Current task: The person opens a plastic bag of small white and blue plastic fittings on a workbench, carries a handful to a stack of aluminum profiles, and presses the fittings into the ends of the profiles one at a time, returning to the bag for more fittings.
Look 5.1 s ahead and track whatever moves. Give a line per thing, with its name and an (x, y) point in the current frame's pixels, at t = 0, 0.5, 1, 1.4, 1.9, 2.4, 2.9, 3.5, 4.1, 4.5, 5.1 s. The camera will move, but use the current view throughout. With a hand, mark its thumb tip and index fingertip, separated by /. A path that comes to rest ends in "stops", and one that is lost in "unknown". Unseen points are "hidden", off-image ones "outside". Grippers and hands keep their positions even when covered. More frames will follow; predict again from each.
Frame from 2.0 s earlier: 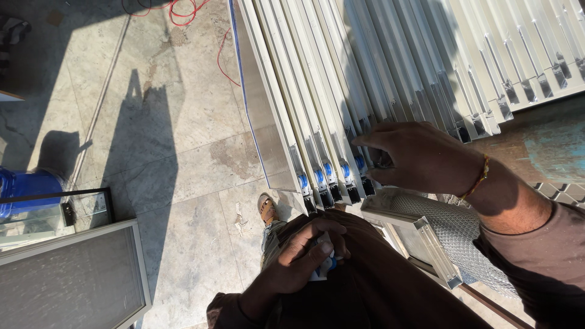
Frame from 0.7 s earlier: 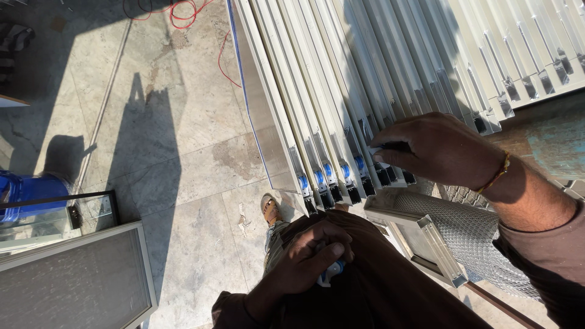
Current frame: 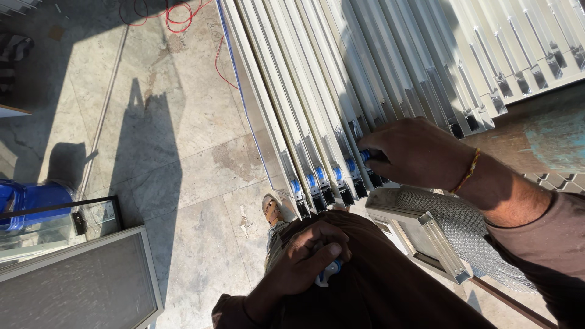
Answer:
handful of white and blue fittings: (329, 271) (328, 267) (316, 272) (311, 274) (351, 276) (388, 271) (387, 271) (382, 281) (386, 281) (386, 280) (386, 273)
white and blue plastic fitting: hidden hidden hidden hidden (354, 259) (387, 246) (397, 239) (384, 154) (370, 151) (367, 154) (376, 156)
left hand: (337, 248)/(344, 242) (329, 238)/(346, 243) (307, 227)/(333, 235) (298, 229)/(327, 234) (345, 231)/(364, 228) (374, 220)/(396, 214) (386, 229)/(388, 212) (381, 269)/(381, 246) (402, 286)/(403, 270) (405, 290)/(401, 275) (394, 255)/(386, 255)
right hand: (367, 168)/(358, 146) (379, 167)/(367, 131) (329, 284)/(310, 255) (318, 280)/(308, 257) (365, 272)/(360, 247) (398, 262)/(387, 232) (407, 253)/(399, 225) (397, 164)/(394, 142) (376, 160)/(368, 138) (373, 163)/(365, 139) (429, 248)/(424, 218)

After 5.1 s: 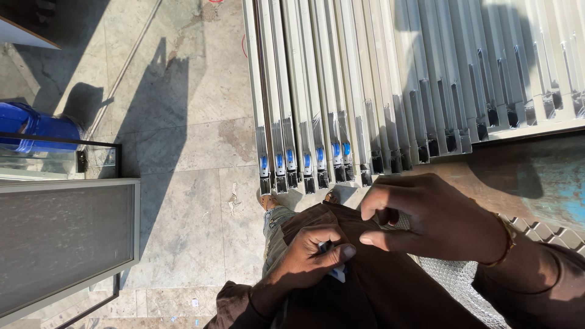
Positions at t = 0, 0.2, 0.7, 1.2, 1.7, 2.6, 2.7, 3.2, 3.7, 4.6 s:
handful of white and blue fittings: (335, 267) (338, 262) (341, 263) (334, 261) (333, 258) (331, 254) (336, 258) (338, 262) (331, 263) (320, 248)
white and blue plastic fitting: hidden hidden (380, 206) (367, 158) stops
white and blue plastic fitting: hidden hidden hidden hidden hidden hidden (339, 239) (352, 231) (357, 236) (377, 140)
left hand: (346, 252)/(340, 251) (347, 230)/(342, 242) (350, 219)/(348, 237) (343, 223)/(342, 235) (345, 222)/(344, 233) (330, 216)/(345, 223) (331, 219)/(350, 214) (346, 219)/(359, 224) (350, 231)/(352, 235) (341, 234)/(343, 229)
right hand: (366, 244)/(371, 216) (346, 271)/(353, 249) (392, 219)/(385, 199) (397, 150)/(362, 148) (394, 145)/(366, 144) (371, 206)/(366, 192) (348, 256)/(340, 229) (359, 244)/(359, 224) (367, 249)/(366, 234) (379, 148)/(383, 125)

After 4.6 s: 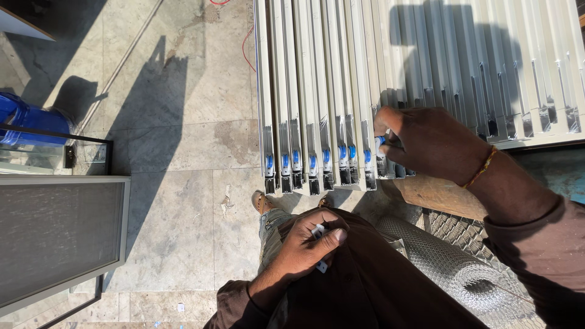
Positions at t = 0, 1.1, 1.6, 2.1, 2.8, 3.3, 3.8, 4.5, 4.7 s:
handful of white and blue fittings: (320, 250) (323, 246) (327, 255) (334, 264) (338, 277) (311, 250) (290, 241) stops
white and blue plastic fitting: hidden hidden hidden (341, 239) (439, 163) (400, 145) (398, 143) (396, 150) (397, 150)
left hand: (342, 236)/(343, 232) (347, 235)/(348, 227) (341, 233)/(345, 229) (334, 221)/(351, 194) (347, 251)/(349, 237) (311, 217)/(321, 226) (285, 211)/(294, 216) (292, 212)/(302, 217) (291, 211)/(301, 216)
right hand: (382, 153)/(387, 130) (381, 157)/(383, 134) (383, 155)/(386, 148) (362, 256)/(351, 231) (438, 175)/(433, 159) (418, 150)/(397, 149) (401, 154)/(402, 139) (396, 153)/(403, 145) (396, 149)/(400, 143)

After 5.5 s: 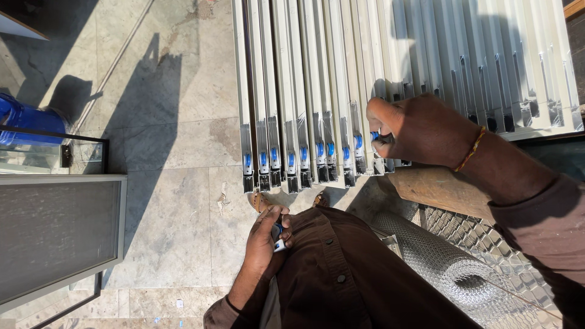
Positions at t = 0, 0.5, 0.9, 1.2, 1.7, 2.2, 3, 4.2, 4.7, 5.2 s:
handful of white and blue fittings: (278, 238) (280, 237) (279, 236) (281, 234) (280, 232) (292, 247) (292, 237) hidden hidden hidden
left hand: (274, 209)/(286, 212) (278, 208)/(289, 211) (277, 207)/(288, 212) (279, 205)/(290, 210) (278, 202)/(288, 209) (308, 218)/(312, 219) (290, 213)/(301, 210) (276, 221)/(297, 216) (312, 216)/(325, 207) (328, 216)/(344, 206)
right hand: (376, 149)/(380, 120) (381, 146)/(384, 121) (380, 146)/(380, 118) (374, 151)/(380, 127) (377, 143)/(378, 119) (381, 145)/(374, 134) (382, 144)/(373, 127) (390, 154)/(384, 134) (379, 149)/(382, 134) (388, 147)/(383, 116)

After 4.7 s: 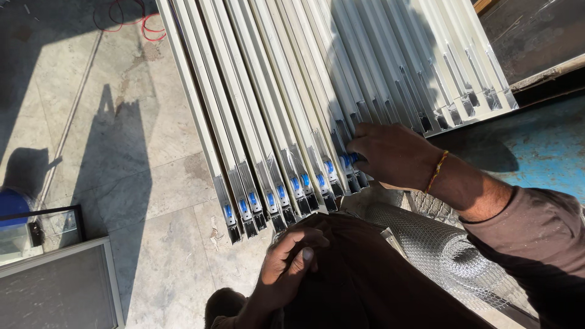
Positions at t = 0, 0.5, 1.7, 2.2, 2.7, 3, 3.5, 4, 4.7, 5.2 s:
left hand: (308, 250)/(318, 235) (323, 252)/(336, 234) (312, 254)/(339, 212) (314, 240)/(336, 205) (324, 240)/(339, 206) (302, 265)/(319, 224) outside/(164, 319) (73, 298)/(83, 279) (5, 154)/(17, 165) outside
right hand: (354, 169)/(353, 154) (361, 168)/(349, 140) (372, 155)/(367, 136) (372, 159)/(371, 144) (369, 157)/(371, 147) (371, 156)/(362, 136) outside (120, 280)/(100, 270) (40, 46)/(16, 29) outside

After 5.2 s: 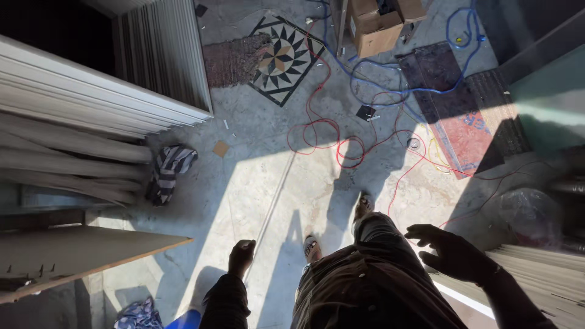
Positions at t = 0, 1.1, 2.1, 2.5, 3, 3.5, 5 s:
handful of white and blue fittings: hidden hidden hidden hidden hidden outside (407, 158)
left hand: (260, 227)/(255, 231) outside outside outside outside outside (413, 178)/(398, 185)
right hand: (414, 255)/(400, 226) outside outside outside outside outside (423, 155)/(407, 159)

